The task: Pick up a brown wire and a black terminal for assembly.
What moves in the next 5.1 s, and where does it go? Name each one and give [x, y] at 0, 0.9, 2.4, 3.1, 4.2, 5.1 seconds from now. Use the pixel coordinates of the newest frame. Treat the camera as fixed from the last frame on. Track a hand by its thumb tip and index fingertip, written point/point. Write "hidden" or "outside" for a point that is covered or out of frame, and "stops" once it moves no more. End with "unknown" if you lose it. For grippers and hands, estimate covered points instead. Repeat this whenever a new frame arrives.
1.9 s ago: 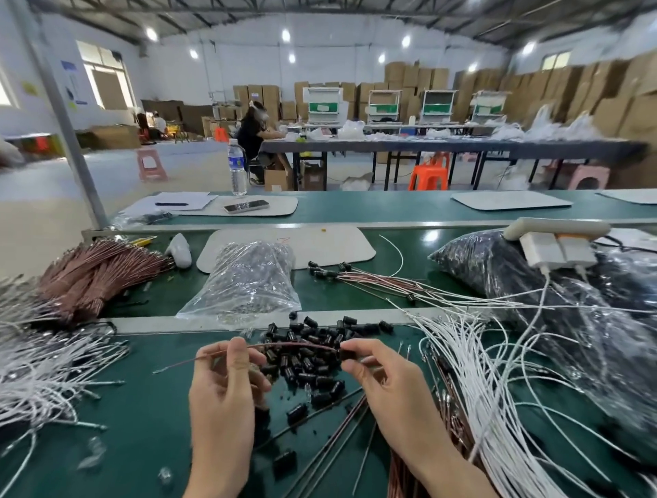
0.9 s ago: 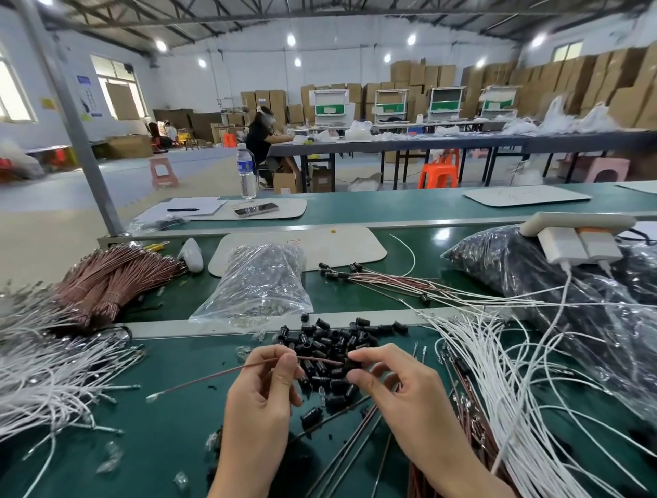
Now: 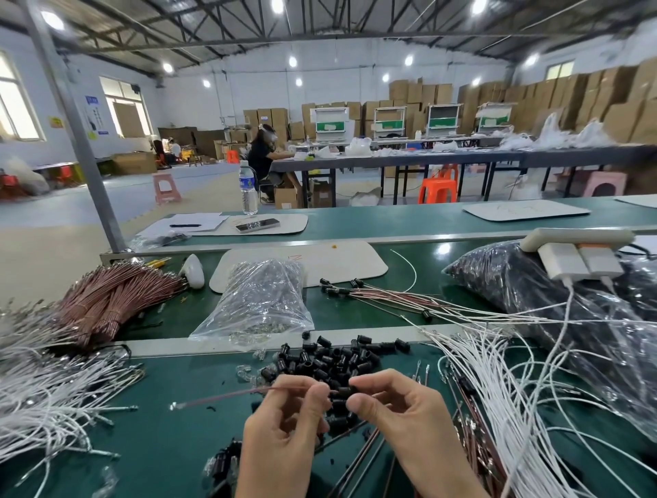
brown wire: [259, 390] [324, 363] [614, 317] [525, 360] [470, 358] [462, 355]
black terminal housing: [346, 392] [386, 349] [519, 324] [439, 345] [400, 370] [399, 368]
white wire: hidden hidden [451, 293] [310, 411] [271, 424] [274, 424]
left hand: [325, 395]/[327, 397] [298, 384]/[302, 374] [449, 315]/[457, 338] [311, 427]/[304, 378] [337, 410]/[337, 408] [345, 418]/[346, 413]
right hand: [345, 409]/[348, 385] [404, 366]/[378, 343] [534, 330]/[517, 319] [452, 346]/[434, 334] [408, 363]/[392, 352] [407, 366]/[390, 351]

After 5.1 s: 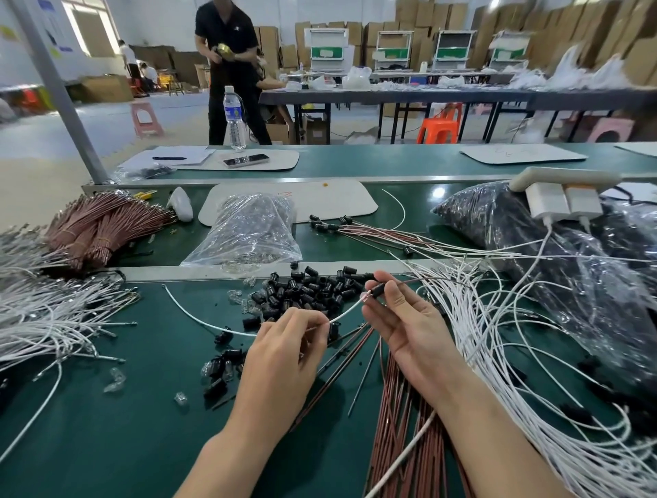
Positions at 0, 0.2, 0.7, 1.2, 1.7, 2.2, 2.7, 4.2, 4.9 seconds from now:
brown wire: [436, 279] [433, 278] [399, 289] [407, 302] [365, 282] [317, 255] [411, 293] [418, 306] [428, 299]
black terminal housing: [378, 291] [377, 290] [334, 314] [326, 317] [280, 295] [250, 288] [337, 304] [368, 304] [366, 305]
white wire: [262, 334] [260, 335] [257, 337] [259, 337] [341, 277] [365, 251] [421, 292] [422, 307] [417, 278]
left hand: [326, 330]/[327, 327] [326, 331]/[326, 329] [319, 322]/[322, 319] [322, 326]/[327, 310] [274, 303]/[279, 283] [245, 289]/[251, 283] [313, 315]/[317, 300] [316, 317]/[321, 312] [313, 316]/[320, 331]
right hand: [386, 288]/[371, 276] [384, 287]/[372, 274] [344, 310]/[332, 298] [342, 304]/[333, 300] [458, 263]/[447, 272] [493, 261]/[460, 261] [351, 297]/[340, 291] [336, 312]/[336, 300] [333, 318]/[337, 294]

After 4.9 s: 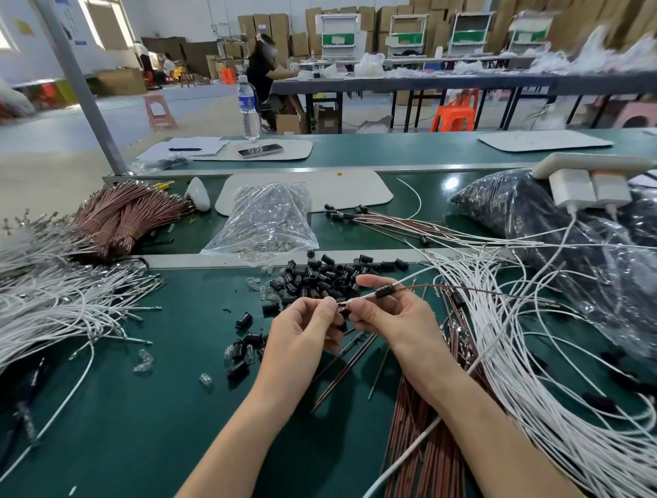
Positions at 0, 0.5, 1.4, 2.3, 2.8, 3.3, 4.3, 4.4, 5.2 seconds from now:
brown wire: [448, 286] [439, 285] [439, 282] [430, 277] [428, 282] [432, 278] [431, 275] [431, 275] [436, 277]
black terminal housing: [385, 292] [388, 290] [383, 293] [375, 285] [361, 296] [366, 296] [363, 298] [363, 298] [370, 296]
white wire: [436, 266] [432, 262] [431, 261] [425, 254] [423, 248] [424, 246] stops
left hand: [332, 302]/[339, 317] [319, 296]/[341, 308] [331, 301]/[342, 315] [331, 298]/[339, 305] [340, 302]/[346, 308] [345, 304]/[352, 307] [337, 308]/[344, 315] [339, 307]/[344, 315] [311, 291]/[317, 298]
right hand: [352, 304]/[355, 281] [353, 302]/[357, 277] [349, 306]/[352, 283] [380, 280]/[361, 273] [349, 303]/[345, 285] [353, 302]/[351, 288] [347, 307]/[346, 288] [347, 305]/[346, 282] [355, 309]/[352, 287]

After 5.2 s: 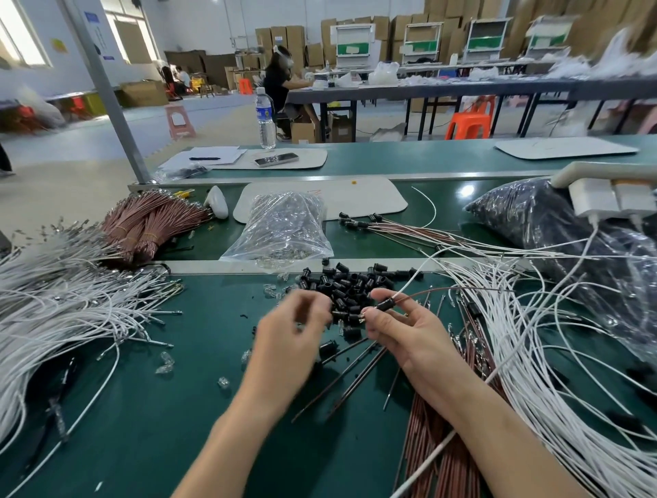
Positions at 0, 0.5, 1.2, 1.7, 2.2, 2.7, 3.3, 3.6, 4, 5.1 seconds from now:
brown wire: [452, 287] [452, 291] [455, 294] [451, 291] [448, 291] [447, 294] [443, 299] [439, 298] [439, 290] [438, 306]
black terminal housing: [385, 305] [391, 301] [393, 298] [394, 298] [391, 300] [394, 301] [387, 303] [381, 305] [372, 309] [342, 318]
white wire: [439, 253] [439, 248] [435, 248] [436, 248] [437, 251] [438, 251] [434, 260] [434, 262] [435, 259] [439, 279]
left hand: [326, 298]/[332, 306] [283, 296]/[282, 294] [356, 307]/[358, 299] [361, 309]/[363, 308] [361, 311]/[362, 310] [370, 324]/[367, 304] [361, 317]/[355, 310] [358, 316]/[352, 311] [363, 318]/[358, 311] [355, 315]/[353, 320]
right hand: [370, 317]/[366, 296] [376, 313]/[372, 291] [380, 308]/[377, 286] [381, 306]/[380, 285] [376, 308]/[377, 291] [378, 310]/[377, 292] [377, 304]/[364, 292] [387, 293]/[363, 294] [379, 294]/[352, 296] [365, 304]/[354, 311]

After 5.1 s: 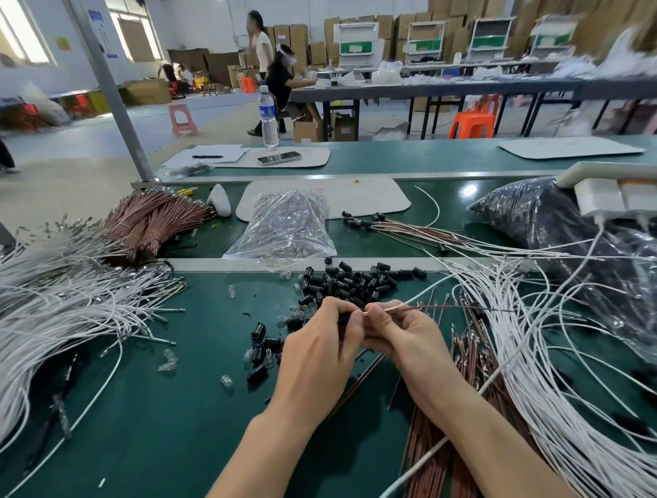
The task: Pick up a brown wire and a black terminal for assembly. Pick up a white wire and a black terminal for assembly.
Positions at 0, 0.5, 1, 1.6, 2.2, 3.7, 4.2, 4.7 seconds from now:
brown wire: [441, 306] [427, 311] [335, 293] [428, 226] hidden hidden hidden hidden
black terminal housing: [345, 317] [331, 317] [231, 293] [356, 215] hidden hidden hidden hidden
white wire: [443, 279] [437, 292] [362, 292] [450, 226] hidden hidden hidden hidden
brown wire: hidden hidden hidden hidden hidden [375, 346] [386, 336] [377, 331]
black terminal housing: hidden hidden hidden hidden hidden [392, 327] [415, 294] [426, 286]
left hand: [359, 315]/[357, 320] [350, 313]/[348, 312] [251, 284]/[254, 280] [333, 154]/[308, 157] [429, 369]/[389, 372] [376, 338]/[385, 349] [385, 352]/[389, 353] [383, 333]/[388, 335]
right hand: [369, 304]/[357, 311] [369, 307]/[356, 313] [389, 295]/[374, 297] [489, 152]/[469, 165] [460, 278]/[447, 268] [376, 318]/[376, 307] [417, 293]/[413, 279] [431, 290]/[423, 279]

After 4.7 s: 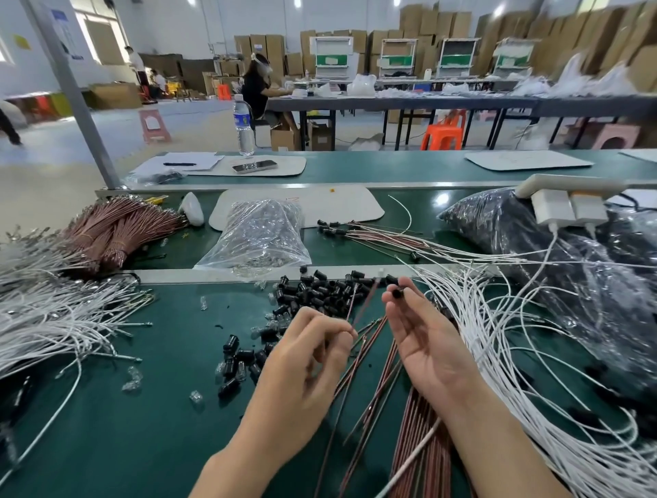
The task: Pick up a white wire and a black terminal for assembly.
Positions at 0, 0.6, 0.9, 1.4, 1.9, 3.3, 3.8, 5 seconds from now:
brown wire: [349, 339] [286, 300] [290, 305] [293, 309] [290, 304] [567, 289] [606, 301] [531, 274]
black terminal housing: [397, 293] [395, 292] [400, 290] [393, 290] [373, 296] [522, 282] [524, 285] [425, 289]
white wire: hidden hidden hidden hidden hidden hidden [469, 331] [295, 354]
left hand: [355, 341]/[359, 342] [287, 303]/[287, 301] [294, 310]/[295, 305] [299, 309]/[298, 307] [275, 301]/[282, 304] [441, 312]/[436, 329] [456, 317]/[451, 331] [339, 369]/[341, 360]
right hand: [402, 296]/[394, 285] [400, 292]/[385, 284] [404, 291]/[389, 279] [398, 296]/[390, 278] [379, 304]/[373, 282] [532, 282]/[535, 273] [534, 285]/[536, 278] [430, 290]/[430, 275]

